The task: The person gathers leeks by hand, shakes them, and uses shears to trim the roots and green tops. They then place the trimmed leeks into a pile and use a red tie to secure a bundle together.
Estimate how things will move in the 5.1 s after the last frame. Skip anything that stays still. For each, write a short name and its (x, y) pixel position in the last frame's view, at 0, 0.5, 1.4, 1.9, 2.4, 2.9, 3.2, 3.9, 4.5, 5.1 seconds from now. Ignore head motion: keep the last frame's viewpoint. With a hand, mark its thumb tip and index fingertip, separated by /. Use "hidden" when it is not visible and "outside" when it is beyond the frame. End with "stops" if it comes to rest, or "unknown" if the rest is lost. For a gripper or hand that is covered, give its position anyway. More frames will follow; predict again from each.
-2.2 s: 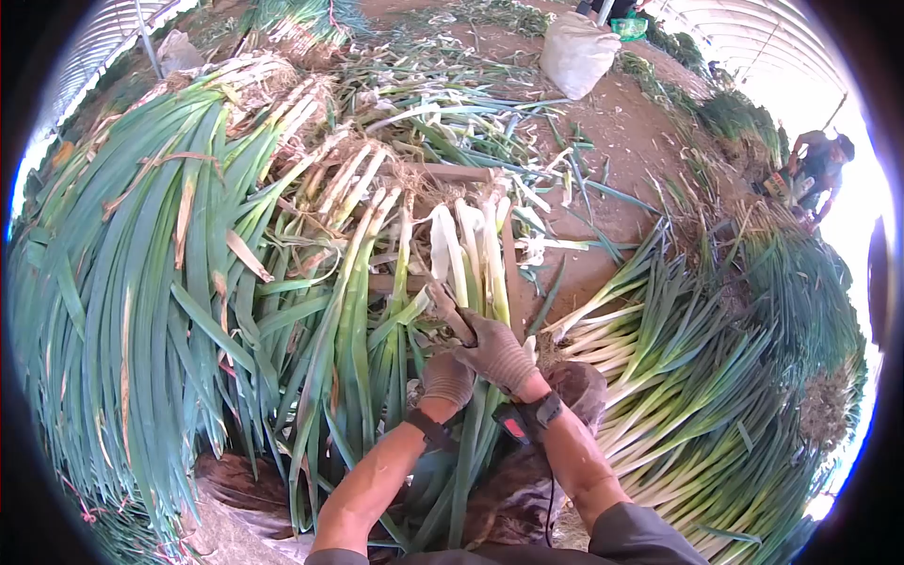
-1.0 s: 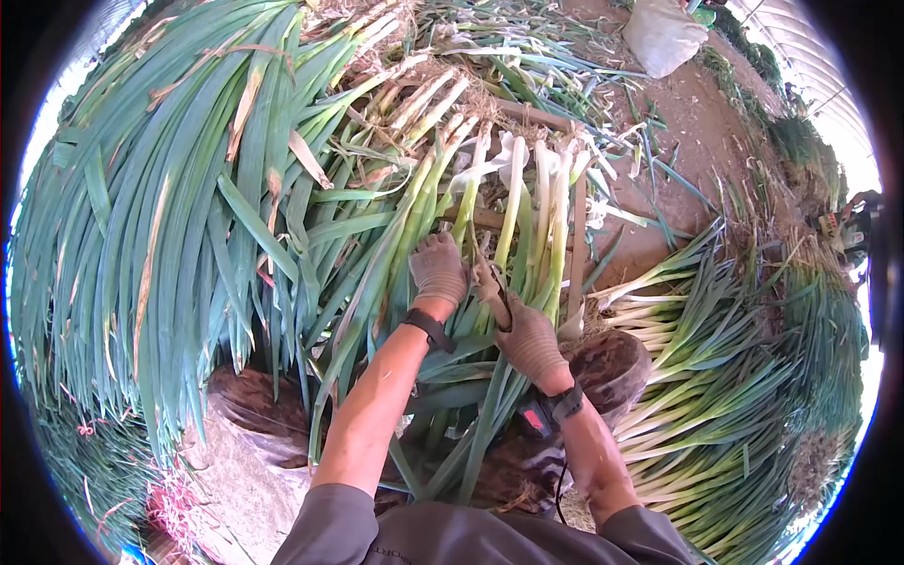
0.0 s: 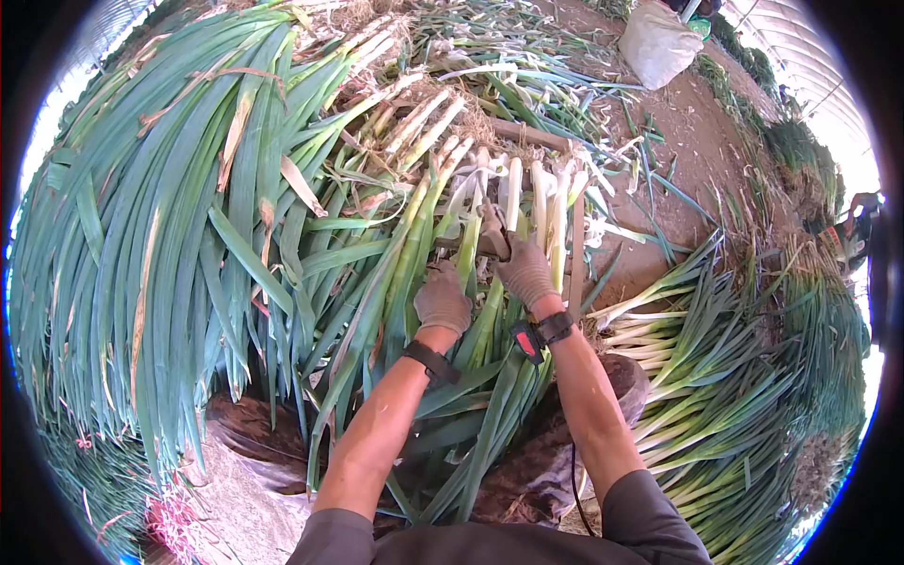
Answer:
handheld trimming tool: (494, 230) (517, 256) (520, 240) (478, 297) (505, 331) (507, 338) (498, 336) (473, 328) (474, 253) (475, 204)
long green leek: (466, 254) (473, 269) (490, 283) (495, 277) stops
thick green leek: (418, 240) (418, 240) (418, 240) (418, 240) (426, 236) (443, 265) (442, 249) (445, 263) stops
slender green leek: (397, 240) (397, 240) (397, 240) (394, 246) (399, 230) (415, 254) (402, 246) (401, 256) stops
left hand: (465, 299)/(445, 273) (469, 308)/(456, 288) (489, 324)/(474, 297) (406, 280)/(403, 266) (422, 269)/(408, 258) (439, 315)/(439, 296) (443, 286)/(419, 229) (447, 299)/(420, 286) (445, 302)/(428, 265) (444, 301)/(427, 271)
right hand: (499, 262)/(510, 246) (522, 297)/(529, 275) (524, 274)/(532, 259) (488, 343)/(494, 309) (504, 380)/(513, 337) (509, 385)/(519, 339) (495, 382)/(505, 341) (481, 370)/(490, 331) (483, 291)/(493, 271) (474, 236)/(488, 223)

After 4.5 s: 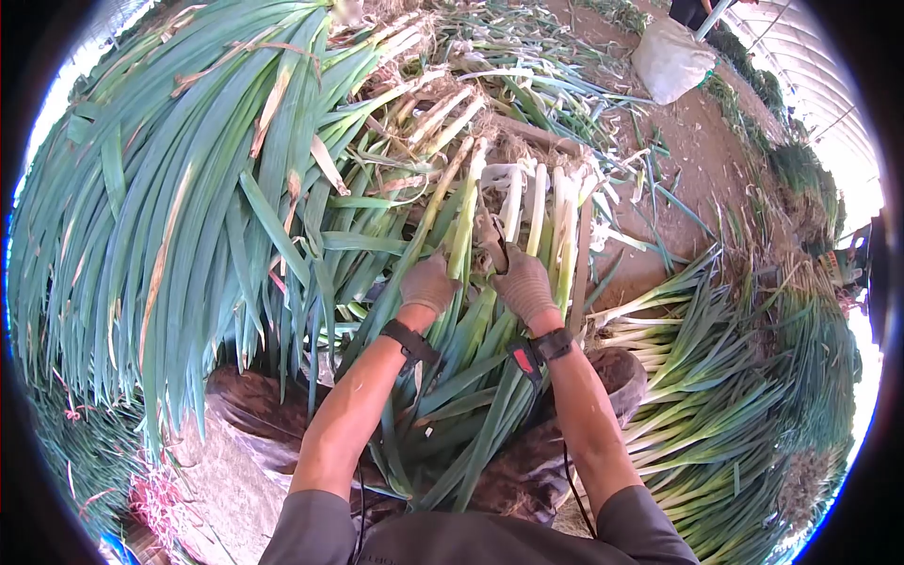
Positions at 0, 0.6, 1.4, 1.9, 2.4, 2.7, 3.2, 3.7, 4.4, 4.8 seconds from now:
handheld trimming tool: (490, 240) (493, 196) (528, 286) (487, 306) (501, 326) (487, 353) (480, 297) (477, 240) (490, 196) (493, 236)
thick green leek: (459, 247) (460, 247) (490, 257) (460, 248) (470, 231) (465, 244) stops
slender green leek: (420, 237) (420, 237) (420, 237) (426, 240) (466, 235) (457, 248) (455, 252) (451, 246) (449, 233) (442, 237)
left hand: (458, 287)/(443, 250) (457, 285)/(442, 256) (481, 304)/(466, 292) (424, 279)/(399, 264) (463, 281)/(447, 249) (455, 283)/(438, 257) (455, 285)/(438, 260) (452, 284)/(441, 263) (446, 286)/(438, 255) (438, 279)/(428, 254)
right hand: (496, 276)/(507, 259) (489, 225)/(503, 214) (522, 327)/(534, 289) (493, 345)/(499, 312) (508, 374)/(519, 330) (496, 399)/(506, 357) (486, 337)/(499, 304) (475, 269)/(492, 253) (485, 218)/(499, 214) (494, 267)/(505, 253)

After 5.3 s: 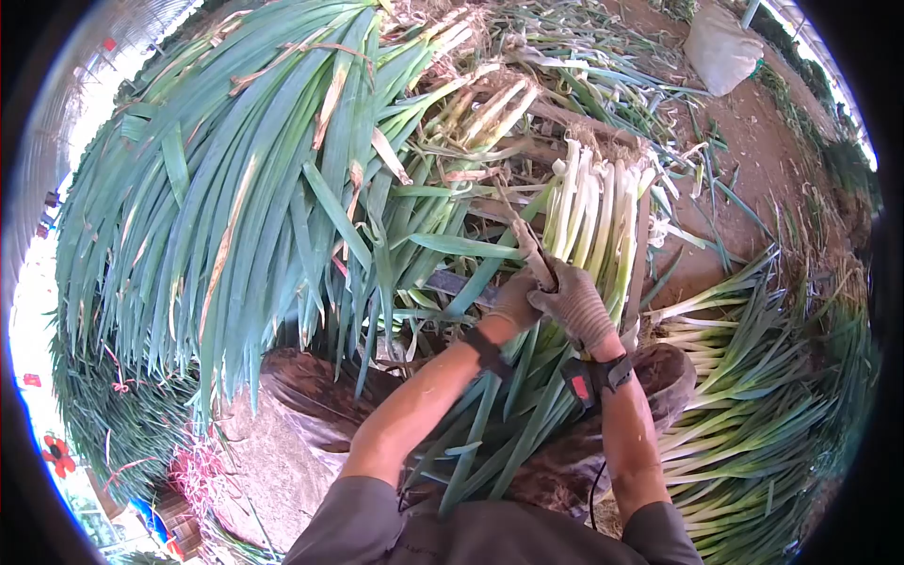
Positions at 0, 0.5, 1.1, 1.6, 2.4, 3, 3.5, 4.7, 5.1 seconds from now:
handheld trimming tool: (531, 253) (512, 285) (542, 313) (517, 335) (520, 240) (529, 189) (534, 249) (566, 338) (594, 333)
thick green leek: (568, 237) (547, 248) (547, 248) (547, 248) hidden hidden hidden hidden hidden
slender green leek: (554, 233) (531, 243) (531, 243) (531, 243) hidden hidden hidden hidden hidden
leek with bent leaves: (449, 205) (438, 192) (497, 250) (486, 250) (487, 233) (487, 225) (497, 238) (510, 241) (518, 243)
left hand: (549, 300)/(547, 284) (419, 229)/(417, 213) (470, 328)/(447, 278) (458, 312)/(452, 280) (454, 313)/(459, 290) (455, 316)/(459, 289) (467, 334)/(477, 304) (517, 282)/(491, 257) (527, 285)/(507, 262)
right hand: (537, 296)/(542, 261) (516, 333)/(523, 297) (542, 354)/(553, 314) (522, 377)/(536, 338) (523, 276)/(533, 257) (530, 215)/(542, 204) (541, 287)/(548, 264) (565, 380)/(574, 348) (593, 379)/(602, 340)

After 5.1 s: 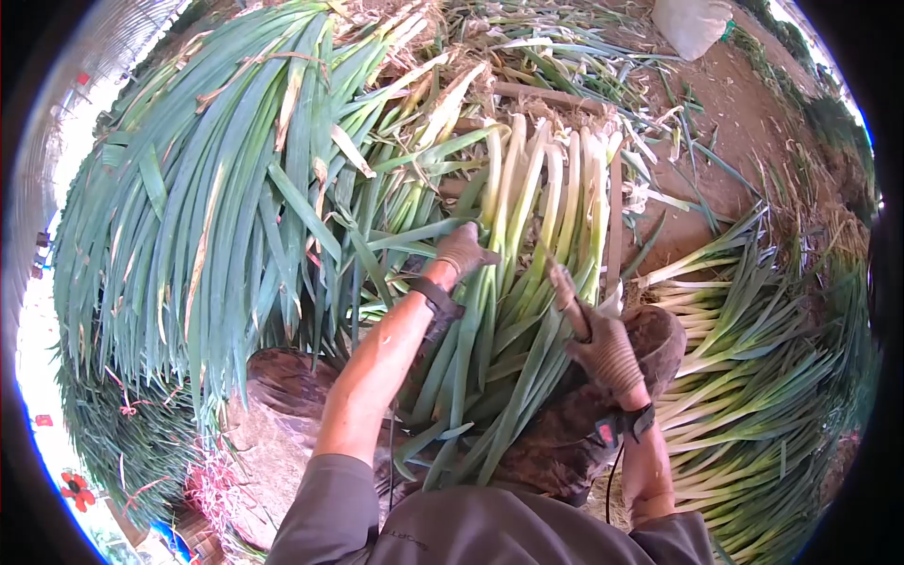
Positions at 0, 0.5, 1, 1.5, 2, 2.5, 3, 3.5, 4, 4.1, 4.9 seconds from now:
handheld trimming tool: (566, 298) (507, 270) (451, 258) (493, 258) (537, 266) (486, 309) (479, 257) (494, 201) (508, 171) (506, 188) (498, 287)
leek with bent leaves: (487, 219) (536, 226) (499, 217) (499, 217) (499, 217) (499, 217) (499, 217) hidden hidden hidden hidden
handful of leeks: (412, 167) (412, 167) (368, 181) (410, 165) (481, 212) (426, 228) (398, 230) (374, 215) (389, 212) (382, 212) (429, 242)
left hand: (499, 259)/(478, 239) (534, 272)/(523, 257) (400, 237)/(367, 212) (392, 204)/(383, 192) (460, 303)/(452, 275) (420, 280)/(428, 279) (427, 288)/(434, 282) (426, 284)/(436, 277) (433, 296)/(435, 281) (435, 294)/(432, 272) (489, 346)/(488, 325)
right hand: (571, 345)/(576, 305) (522, 318)/(522, 273) (463, 302)/(464, 263) (499, 303)/(504, 271) (535, 313)/(547, 273) (496, 358)/(506, 314) (482, 297)/(493, 270) (494, 233)/(505, 218) (507, 203)/(518, 193) (510, 223)/(519, 211) (513, 321)/(518, 291)

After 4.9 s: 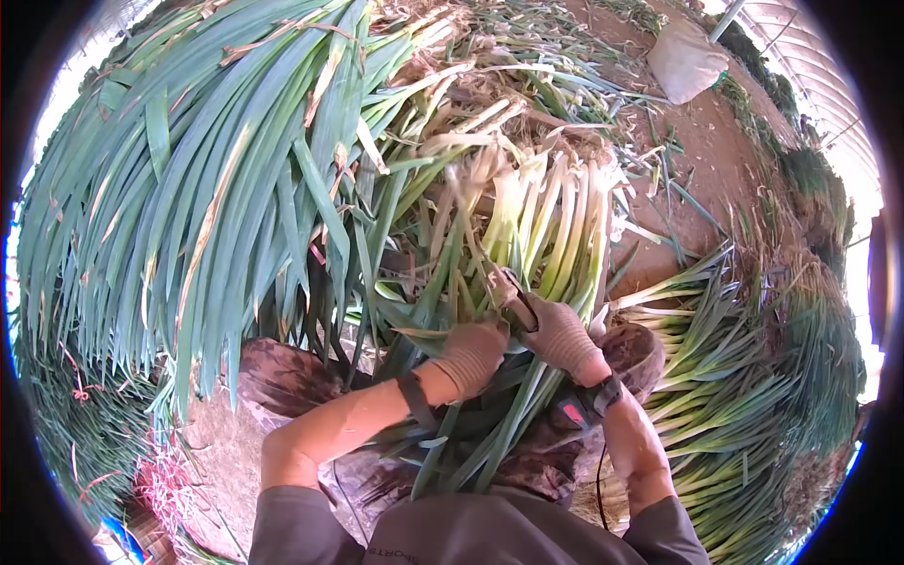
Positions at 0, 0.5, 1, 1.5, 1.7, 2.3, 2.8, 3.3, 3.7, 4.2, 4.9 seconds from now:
handheld trimming tool: (510, 298) (507, 285) (513, 214) (514, 178) (516, 212) (497, 323) (498, 293) (511, 274) (518, 211) (553, 227) (569, 238)
handful of leeks: (494, 247) (469, 246) (474, 227) (484, 228) (475, 233) (460, 237) (458, 237) (464, 237) (477, 233) (498, 241) (541, 255)
left hand: (494, 355)/(493, 335) (444, 256)/(444, 244) (449, 261)/(444, 240) (454, 268)/(440, 244) (456, 264)/(432, 239) (452, 263)/(428, 242) (455, 269)/(426, 243) (460, 273)/(438, 246) (463, 274)/(448, 248) (488, 288)/(477, 262) (532, 325)/(527, 283)
right hand: (523, 331)/(528, 304) (516, 320)/(524, 295) (515, 242)/(524, 231) (514, 207)/(523, 202) (520, 245)/(525, 231) (511, 361)/(513, 320) (509, 333)/(516, 303) (519, 307)/(527, 284) (519, 242)/(529, 225) (554, 262)/(559, 235) (574, 272)/(579, 248)

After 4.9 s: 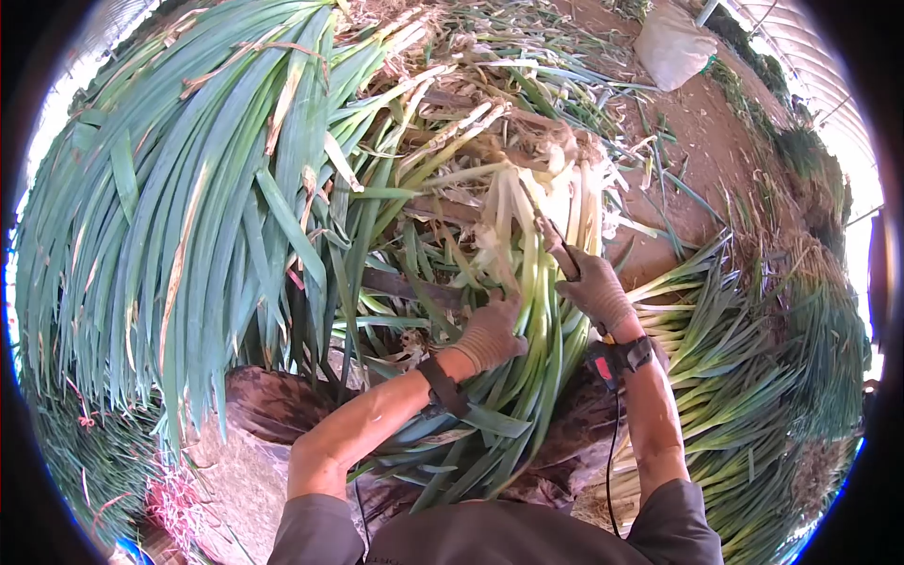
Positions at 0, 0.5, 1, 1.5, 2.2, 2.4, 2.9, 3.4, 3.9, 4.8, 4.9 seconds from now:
handheld trimming tool: (555, 247) (481, 261) (490, 286) (515, 273) (476, 353) (469, 337) (452, 317) (449, 262) (463, 212) (469, 197) (471, 205)
handful of leeks: (525, 268) (469, 260) (469, 260) (469, 260) (469, 260) (469, 260) (469, 260) hidden hidden hidden hidden
pair of thin leeks: (395, 191) (395, 191) (394, 181) (404, 201) (416, 256) (418, 255) (416, 257) (413, 251) (413, 244) (409, 241) (401, 241)
left hand: (520, 341)/(513, 297) (440, 279)/(435, 258) (372, 201)/(368, 172) (380, 221)/(374, 192) (405, 293)/(395, 267) (413, 296)/(396, 268) (421, 302)/(407, 254) (418, 300)/(407, 256) (418, 299)/(410, 260) (408, 292)/(406, 255) (399, 282)/(397, 248)
right hand: (561, 284)/(566, 257) (485, 304)/(493, 270) (494, 327)/(499, 294) (515, 323)/(521, 279) (490, 397)/(497, 349) (474, 385)/(487, 338) (453, 363)/(471, 320) (454, 296)/(465, 276) (460, 244)/(476, 224) (464, 226)/(477, 214) (466, 238)/(480, 228)

